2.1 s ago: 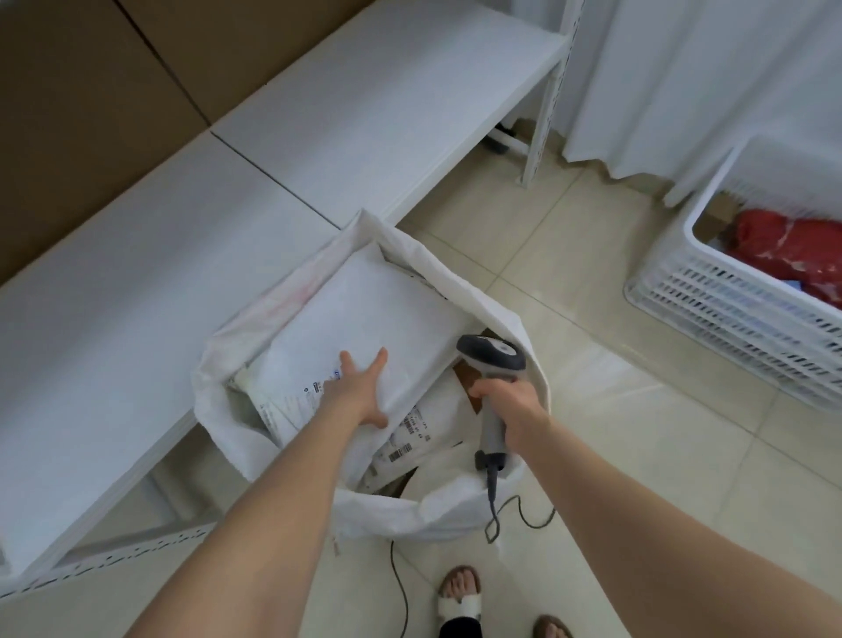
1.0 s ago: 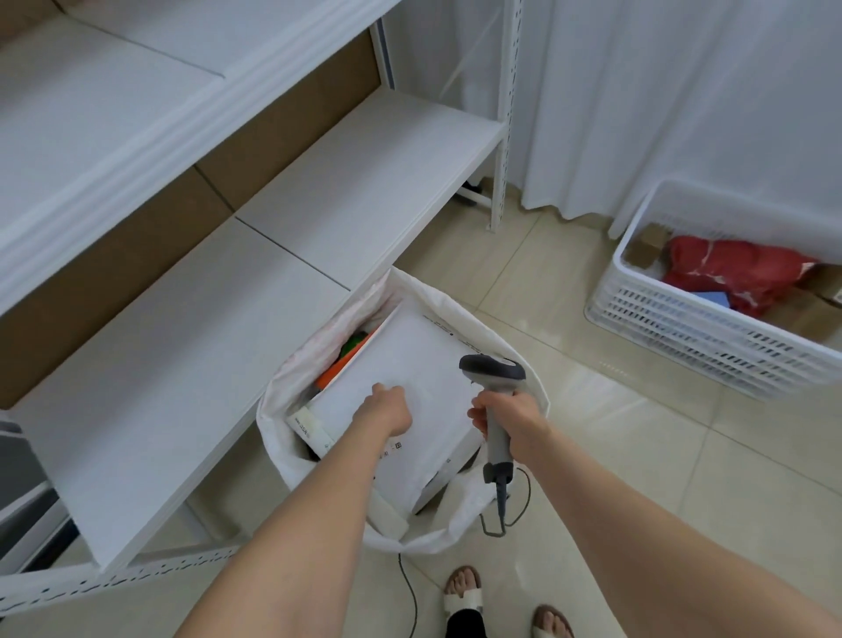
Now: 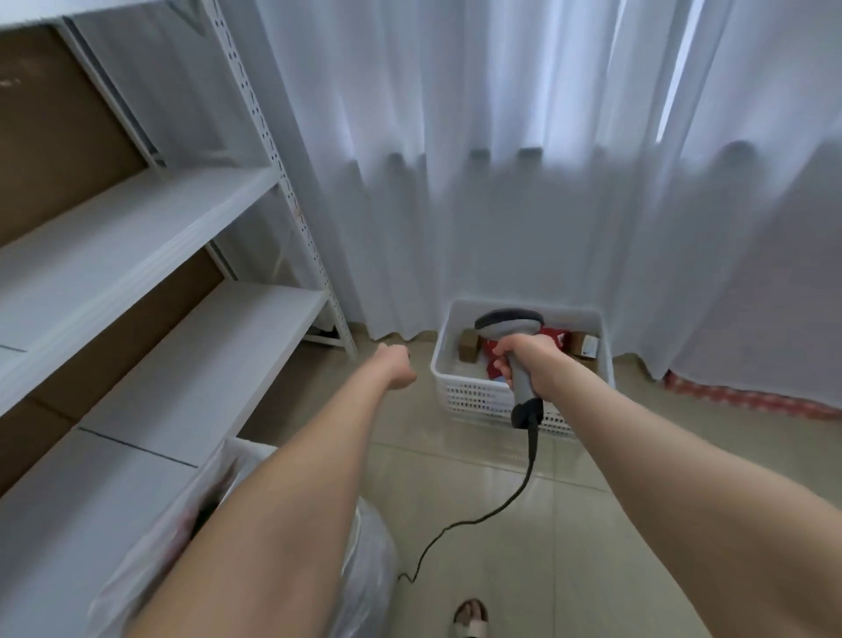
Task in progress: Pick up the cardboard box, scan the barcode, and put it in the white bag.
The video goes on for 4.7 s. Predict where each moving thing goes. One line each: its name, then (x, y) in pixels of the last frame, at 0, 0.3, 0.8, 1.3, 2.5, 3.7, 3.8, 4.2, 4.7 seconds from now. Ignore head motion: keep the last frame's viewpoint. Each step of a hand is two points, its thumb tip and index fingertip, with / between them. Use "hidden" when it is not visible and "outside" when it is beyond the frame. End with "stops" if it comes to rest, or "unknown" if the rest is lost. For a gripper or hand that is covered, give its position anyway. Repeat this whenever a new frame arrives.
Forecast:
gray corded barcode scanner: (518, 355) (538, 293) (539, 238) (575, 252) (512, 331) (516, 296) (518, 279) (532, 277) (507, 321)
small labeled cardboard box: (468, 345) (468, 345) (468, 345) (468, 345) (472, 337) (484, 296) (494, 283) (483, 298) (483, 298)
left hand: (406, 371)/(402, 356) (439, 322)/(436, 314) (459, 292)/(453, 287) (508, 272)/(501, 267) (487, 338)/(470, 329) (477, 297)/(467, 289) (478, 283)/(473, 275) (481, 286)/(483, 285) (473, 327)/(469, 330)
right hand: (499, 359)/(498, 360) (521, 294)/(520, 295) (520, 239)/(520, 244) (559, 252)/(558, 254) (503, 330)/(504, 332) (506, 289)/(509, 299) (507, 270)/(510, 282) (520, 269)/(526, 280) (497, 314)/(501, 324)

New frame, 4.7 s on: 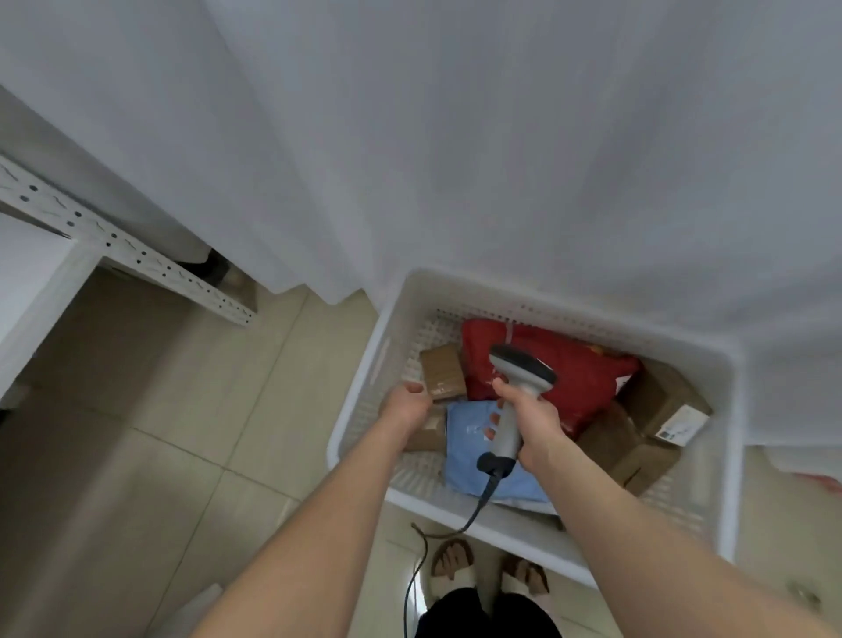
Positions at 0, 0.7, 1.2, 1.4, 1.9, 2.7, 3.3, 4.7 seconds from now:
gray corded barcode scanner: (513, 401) (465, 366) (486, 373) (492, 374) (509, 371) hidden hidden hidden
small labeled cardboard box: (443, 372) (441, 372) (440, 366) (443, 356) (430, 342) hidden hidden hidden
left hand: (426, 398)/(421, 388) (430, 374)/(419, 370) (441, 358)/(425, 371) (464, 361)/(425, 354) (470, 369)/(388, 326) unknown
right hand: (489, 384)/(497, 395) (446, 355)/(452, 364) (467, 362)/(468, 363) (474, 366)/(475, 368) (478, 362)/(483, 358) unknown

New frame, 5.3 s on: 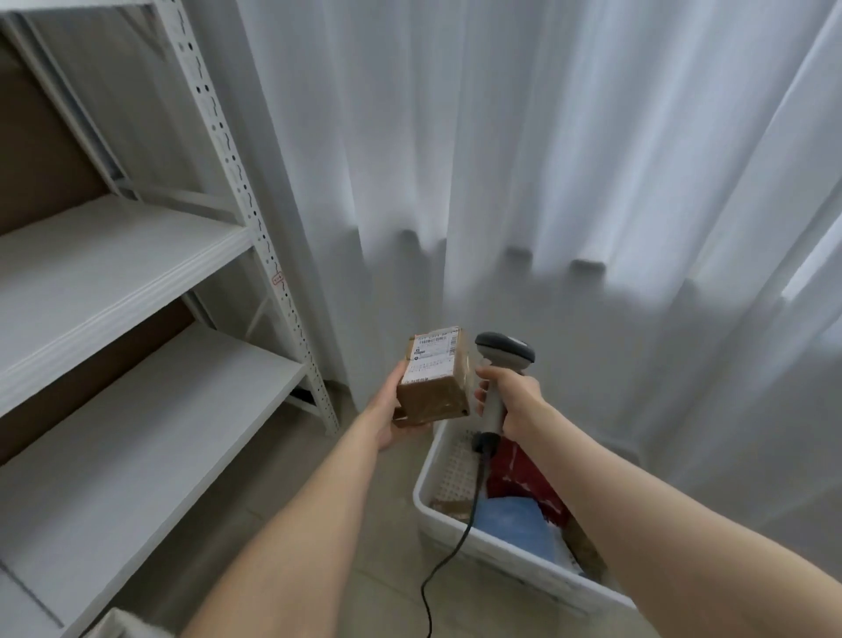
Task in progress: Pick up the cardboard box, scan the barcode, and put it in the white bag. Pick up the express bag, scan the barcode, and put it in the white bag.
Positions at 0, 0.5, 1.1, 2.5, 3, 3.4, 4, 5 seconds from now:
gray corded barcode scanner: (497, 381) (405, 549) outside outside outside outside outside (602, 485)
small labeled cardboard box: (435, 375) (326, 568) outside outside outside outside hidden hidden
left hand: (413, 361)/(428, 384) (306, 566)/(315, 557) outside outside outside outside (464, 609)/(475, 582) (537, 472)/(537, 468)
right hand: (471, 375)/(481, 374) (366, 546)/(383, 539) outside outside outside outside outside (587, 477)/(588, 482)

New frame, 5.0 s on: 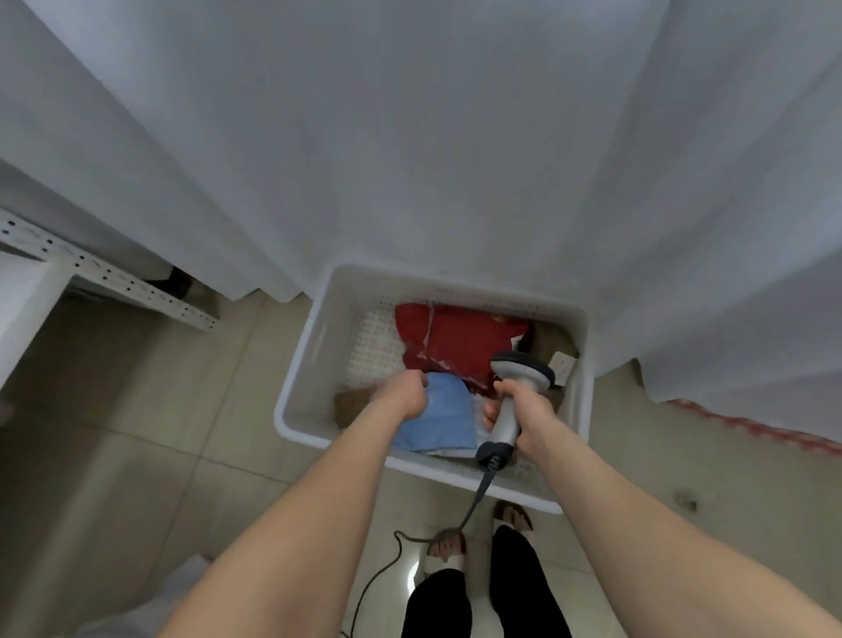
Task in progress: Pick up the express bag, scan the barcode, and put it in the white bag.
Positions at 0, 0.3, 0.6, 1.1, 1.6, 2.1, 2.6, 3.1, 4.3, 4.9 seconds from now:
gray corded barcode scanner: (512, 401) (488, 409) (469, 415) (451, 400) (458, 355) (518, 322) hidden hidden hidden hidden
blue express bag: (437, 413) (437, 413) (437, 413) (414, 404) (368, 349) (288, 252) hidden hidden hidden hidden
left hand: (415, 390)/(423, 377) (426, 406)/(427, 395) (426, 414)/(426, 407) (415, 436)/(410, 401) (336, 340)/(338, 335) (199, 246)/(209, 236) unknown
right hand: (491, 391)/(491, 399) (470, 406)/(474, 410) (456, 413)/(458, 418) (440, 394)/(434, 399) (438, 354)/(439, 353) (461, 295)/(475, 312) unknown

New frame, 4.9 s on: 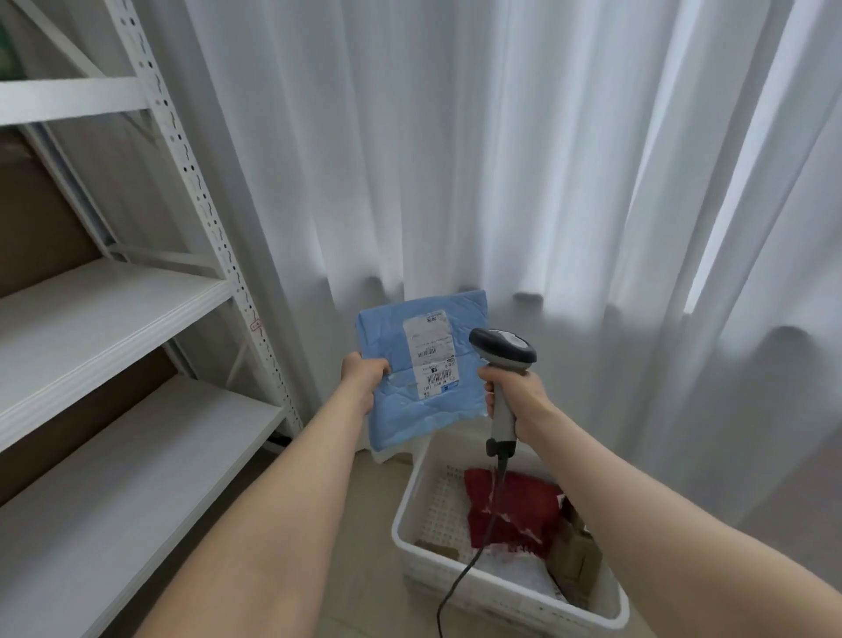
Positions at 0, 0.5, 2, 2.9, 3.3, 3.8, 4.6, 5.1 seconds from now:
gray corded barcode scanner: (503, 383) (430, 531) outside outside outside outside (583, 518) (564, 483)
blue express bag: (426, 367) (328, 457) outside outside outside outside outside hidden
left hand: (387, 373)/(386, 361) (248, 554)/(254, 516) outside outside outside outside (482, 470)/(487, 460) (499, 463)/(501, 460)
right hand: (476, 377)/(482, 377) (390, 535)/(401, 512) outside outside outside outside (560, 500)/(561, 507) (550, 470)/(549, 473)

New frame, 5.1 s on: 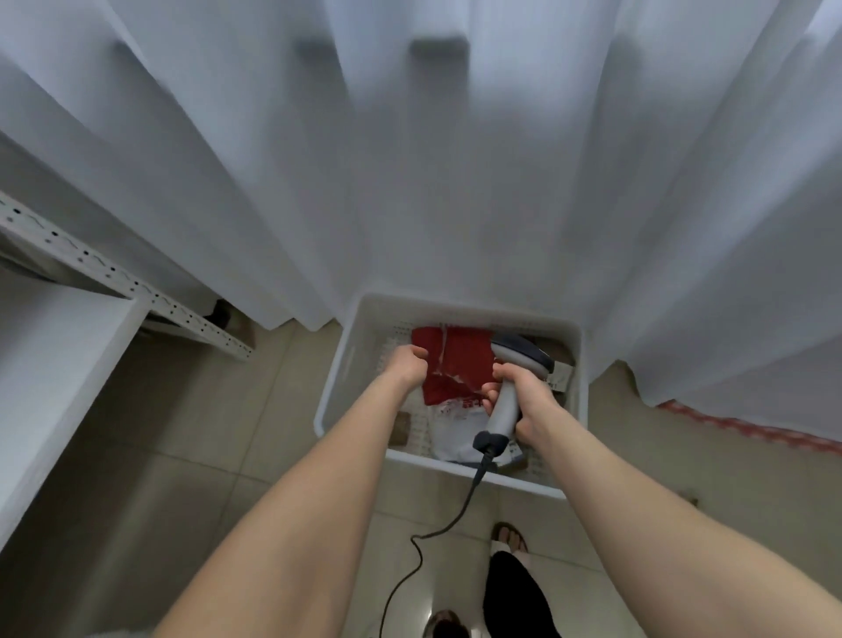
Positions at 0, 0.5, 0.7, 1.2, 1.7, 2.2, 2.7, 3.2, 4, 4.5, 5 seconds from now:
gray corded barcode scanner: (509, 388) (459, 389) (483, 406) (489, 429) (487, 426) (466, 396) (478, 305) (470, 151) (400, 130) (575, 125) (532, 154)
white express bag with red print: (460, 430) (460, 430) (460, 430) (460, 430) (457, 427) (437, 400) (399, 297) (312, 224) outside (96, 193) (171, 211)
left hand: (415, 366)/(423, 354) (400, 392)/(406, 388) (419, 404)/(425, 400) (441, 419)/(445, 418) (437, 427)/(435, 429) (422, 419)/(420, 395) (367, 292)/(358, 299) (275, 166)/(265, 172) outside outside/(58, 173) (38, 134)/(83, 149)
right hand: (489, 372)/(487, 375) (446, 380)/(445, 386) (468, 402)/(470, 407) (477, 428)/(478, 432) (471, 423)/(476, 430) (455, 392)/(450, 393) (461, 302)/(461, 300) (424, 155)/(438, 147) (287, 82)/(318, 70) (473, 73)/(499, 62) (445, 111)/(475, 106)

